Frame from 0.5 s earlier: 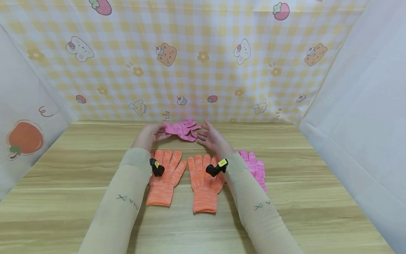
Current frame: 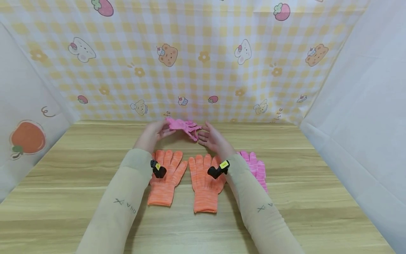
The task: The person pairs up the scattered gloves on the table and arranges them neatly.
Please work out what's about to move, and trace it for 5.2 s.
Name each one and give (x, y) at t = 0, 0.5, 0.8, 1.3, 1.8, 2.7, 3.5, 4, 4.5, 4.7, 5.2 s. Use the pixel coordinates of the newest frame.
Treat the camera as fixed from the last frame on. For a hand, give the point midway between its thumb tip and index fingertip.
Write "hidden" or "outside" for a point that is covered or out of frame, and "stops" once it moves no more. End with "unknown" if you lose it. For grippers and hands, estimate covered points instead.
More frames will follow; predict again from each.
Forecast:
pink knit glove: (182, 126) (182, 120) (184, 118) (190, 117) (194, 122) (205, 134) (207, 140) (210, 142) (215, 146) (218, 148) (226, 152)
left hand: (168, 121) (172, 116) (174, 112) (180, 111) (186, 120) (195, 145) (195, 138) (199, 138) (202, 141) (205, 142) (214, 145)
right hand: (201, 125) (202, 127) (203, 131) (199, 128) (204, 122) (209, 127) (211, 134) (213, 138) (219, 143) (223, 145) (232, 148)

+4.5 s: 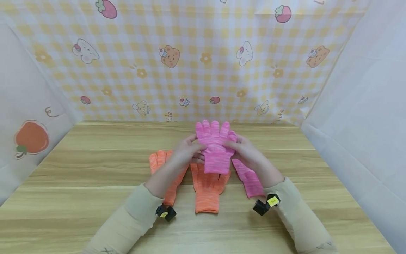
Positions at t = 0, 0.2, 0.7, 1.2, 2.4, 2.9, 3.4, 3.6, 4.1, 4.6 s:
pink knit glove: (216, 146) (219, 148) (227, 152) (237, 156) (252, 168) (253, 170) (252, 172) stops
left hand: (204, 142) (207, 142) (215, 146) (224, 149) (241, 167) (242, 171) (241, 172) stops
right hand: (220, 143) (225, 145) (234, 149) (243, 149) (257, 157) (259, 159) (258, 164) (257, 166) (257, 166) (261, 162)

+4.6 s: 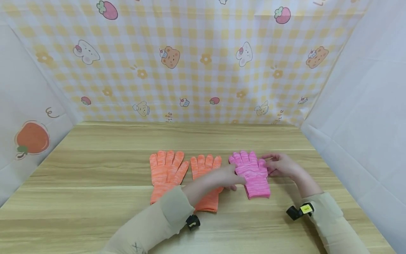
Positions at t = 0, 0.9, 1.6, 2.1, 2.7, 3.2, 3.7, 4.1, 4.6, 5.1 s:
left hand: (240, 175) (255, 211) (253, 210) (252, 210) (247, 214) (246, 215) (247, 215) (252, 211) stops
right hand: (261, 162) (261, 164) (262, 165) (260, 162) (253, 156) (253, 157) (254, 156) (248, 153) (244, 156) (247, 156)

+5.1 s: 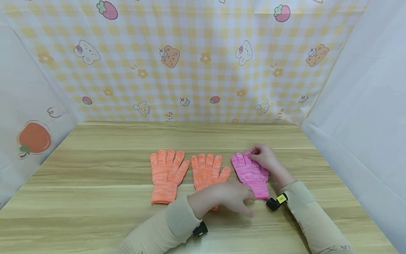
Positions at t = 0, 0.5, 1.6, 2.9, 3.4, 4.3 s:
right hand: (247, 155) (246, 156) (239, 159) stops

